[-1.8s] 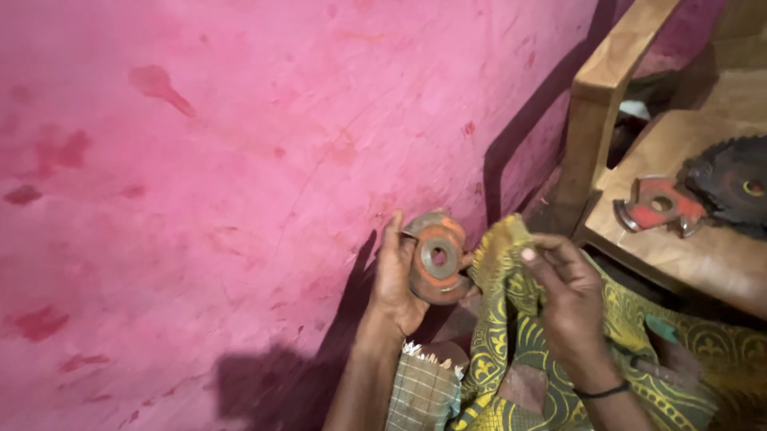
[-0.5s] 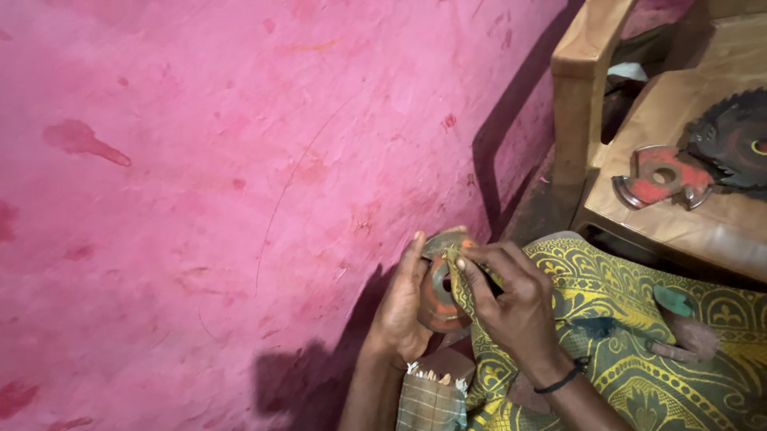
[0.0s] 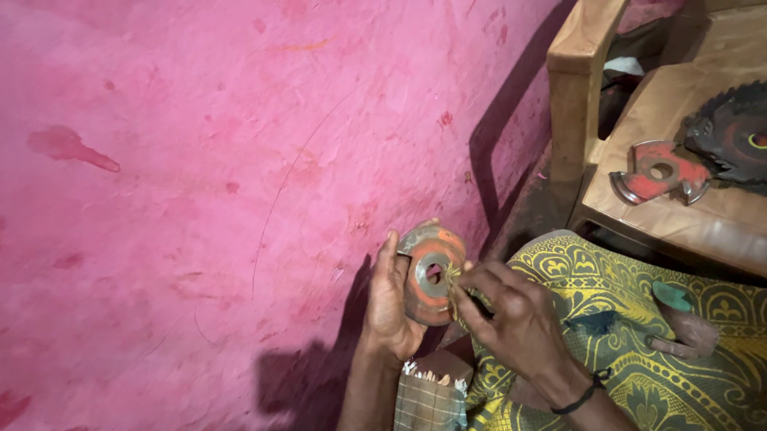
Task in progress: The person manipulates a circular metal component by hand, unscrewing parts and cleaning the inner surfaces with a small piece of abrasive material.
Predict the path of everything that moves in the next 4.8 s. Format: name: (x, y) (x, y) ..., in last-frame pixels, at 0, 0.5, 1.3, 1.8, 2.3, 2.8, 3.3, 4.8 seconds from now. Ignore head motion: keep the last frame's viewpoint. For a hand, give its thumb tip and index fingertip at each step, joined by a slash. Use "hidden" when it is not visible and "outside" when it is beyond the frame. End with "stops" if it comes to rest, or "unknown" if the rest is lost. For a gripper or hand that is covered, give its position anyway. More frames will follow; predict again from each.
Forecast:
orange and silver metal cutter disc: (434, 274) (453, 267) (441, 278) (441, 279) (443, 276) (410, 252) (392, 256) (426, 267)
yellow patterned cloth: (605, 341) (616, 341) (618, 339) (624, 351) (633, 353) (553, 330) (528, 311) (570, 323)
left hand: (386, 233)/(442, 235) (416, 238)/(471, 251) (389, 235)/(446, 239) (397, 236)/(450, 238) (394, 236)/(444, 226) (332, 238)/(387, 201) (313, 252)/(374, 205) (364, 242)/(427, 223)
right hand: (459, 294)/(460, 282) (450, 293)/(452, 278) (457, 327)/(444, 312) (465, 293)/(457, 280) (477, 281)/(471, 267) (507, 314)/(500, 308) (522, 260)/(513, 255) (423, 329)/(422, 261)

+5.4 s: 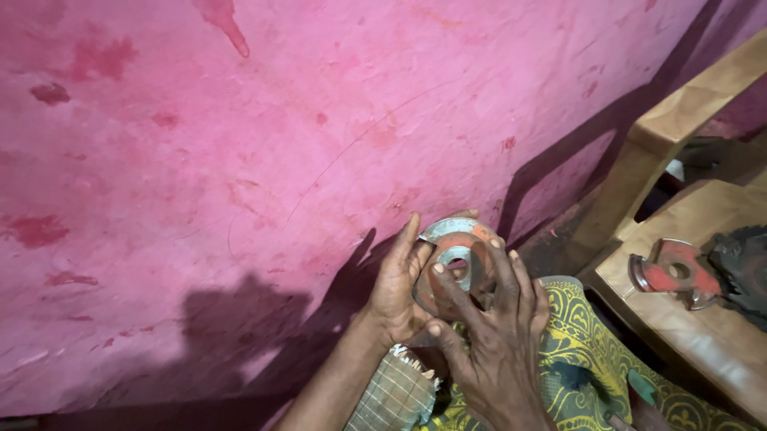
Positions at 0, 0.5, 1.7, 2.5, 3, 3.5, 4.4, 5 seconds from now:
orange and silver metal cutter disc: (457, 266) (455, 265) (457, 266) (433, 273) (362, 368) (353, 430) outside (366, 429)
small brown sandpaper piece: (488, 409) (488, 409) (488, 409) (488, 409) (488, 409) (493, 414) outside outside
left hand: (409, 216)/(472, 221) (396, 211)/(470, 219) (388, 208)/(473, 214) (367, 214)/(449, 205) (308, 305)/(388, 309) (309, 366)/(374, 369) (335, 363)/(391, 379) (307, 343)/(358, 346)
right hand: (430, 322)/(438, 271) (460, 303)/(467, 256) (472, 297)/(476, 262) (617, 325)/(577, 291) outside/(544, 429) outside/(493, 407) outside/(459, 429) outside

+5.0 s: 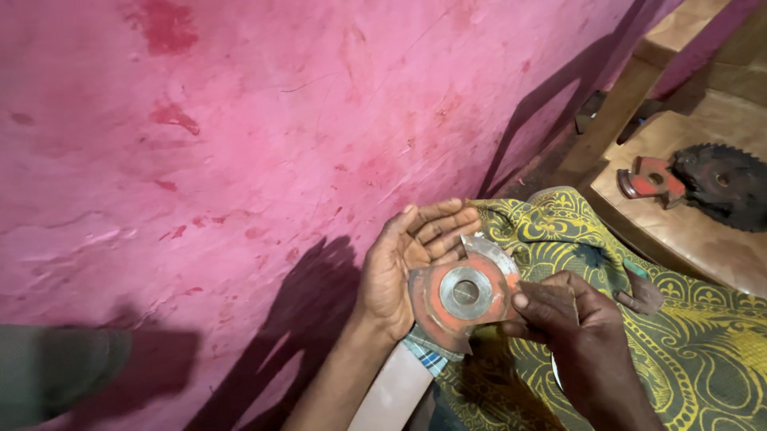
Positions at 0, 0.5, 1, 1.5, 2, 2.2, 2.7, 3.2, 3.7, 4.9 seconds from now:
orange and silver metal cutter disc: (465, 293) (463, 291) (471, 285) (465, 282) (471, 282) (474, 282) (467, 284) (464, 280) (463, 277) (462, 269)
small brown sandpaper piece: (550, 304) (552, 302) (563, 294) (547, 275) (525, 230) (548, 259) (511, 228) (507, 232) (507, 224) (477, 206)
left hand: (407, 207)/(459, 207) (411, 211)/(447, 203) (507, 337)/(480, 233) (499, 315)/(456, 211) (494, 328)/(459, 221) (496, 328)/(460, 220) (493, 322)/(459, 217) (500, 310)/(460, 213) (496, 302)/(449, 216) (501, 300)/(447, 202)
right hand: (527, 297)/(536, 298) (530, 301)/(527, 300) (555, 302)/(548, 279) (523, 280)/(530, 281) (505, 244)/(515, 238) (509, 246)/(519, 238) (489, 237)/(507, 226) (486, 225)/(507, 224) (495, 235)/(508, 240) (475, 212)/(498, 239)

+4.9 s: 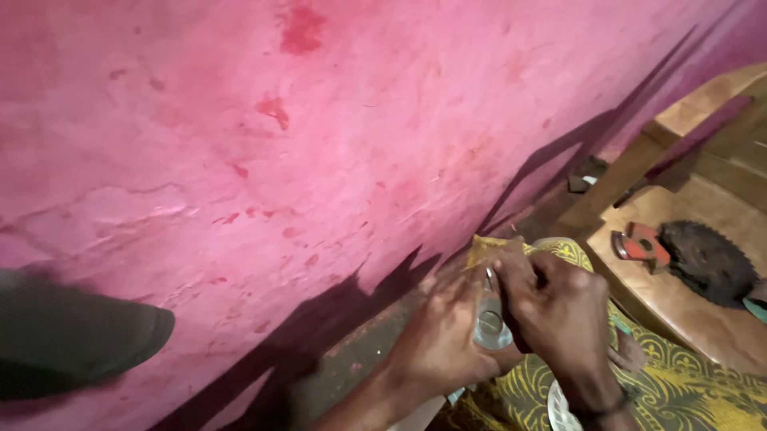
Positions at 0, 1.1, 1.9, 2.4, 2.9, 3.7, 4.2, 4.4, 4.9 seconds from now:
orange and silver metal cutter disc: (490, 321) (495, 337) (497, 339) (497, 342) (500, 347) (501, 340) (503, 346) (503, 339) (507, 346)
small brown sandpaper piece: (513, 263) (516, 283) (517, 282) (515, 276) (522, 295) (521, 277) stops
left hand: (527, 358)/(484, 254) (523, 371)/(488, 269) (522, 373)/(488, 270) (525, 371)/(493, 278) (527, 378)/(498, 279) (529, 376)/(497, 276) (530, 375)/(506, 283) (529, 371)/(507, 283) (531, 370)/(499, 268)
right hand: (510, 269)/(526, 298) (513, 274)/(523, 298) (512, 275)/(520, 287) (512, 274)/(522, 289) (514, 279)/(526, 297) (517, 285)/(525, 290) (516, 281)/(524, 287) (517, 281)/(523, 282) (521, 278)/(527, 281)

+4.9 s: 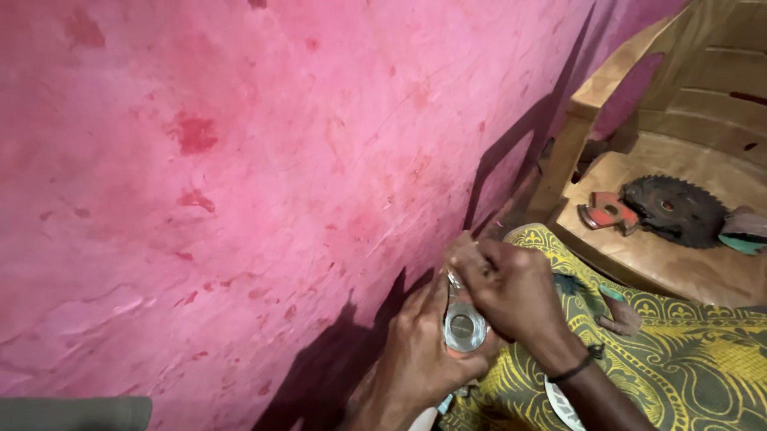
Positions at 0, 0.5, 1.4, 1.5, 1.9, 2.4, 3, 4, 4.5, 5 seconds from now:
small brown sandpaper piece: (467, 256) (513, 269) (475, 260) (479, 265) (480, 274) (474, 269) (475, 270) (473, 275) (465, 264) (486, 248)
right hand: (465, 260)/(474, 261) (503, 274)/(499, 275) (460, 261)/(476, 258) (462, 260)/(477, 261) (462, 259)/(478, 266) (466, 261)/(481, 271) (465, 265)/(483, 271) (459, 259)/(477, 272) (460, 266)/(477, 272) (475, 249)/(487, 238)

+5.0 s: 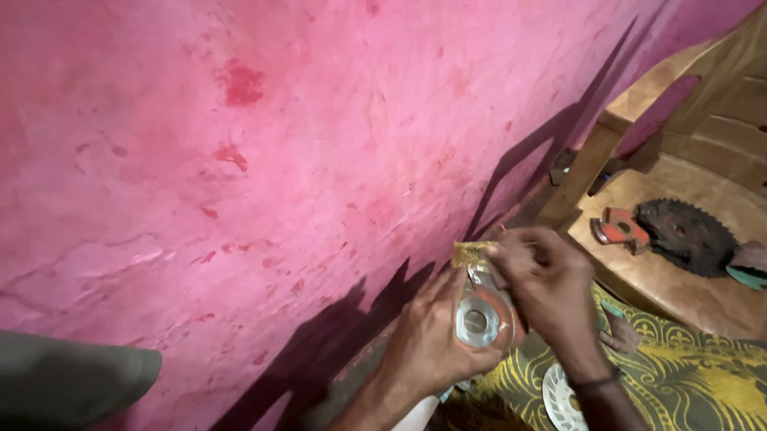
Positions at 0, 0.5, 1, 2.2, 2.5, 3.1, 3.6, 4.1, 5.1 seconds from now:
small brown sandpaper piece: (512, 249) (568, 253) (539, 268) (505, 280) (506, 278) (508, 281) (499, 267) (509, 281) (506, 280)
right hand: (501, 249)/(513, 240) (568, 261)/(553, 241) (535, 278)/(529, 244) (486, 263)/(489, 252) stops

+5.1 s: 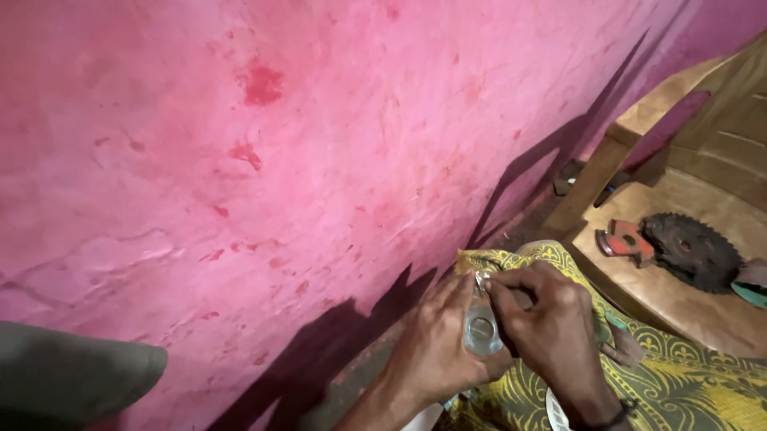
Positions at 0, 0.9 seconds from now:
small brown sandpaper piece: (513, 292) (506, 278)

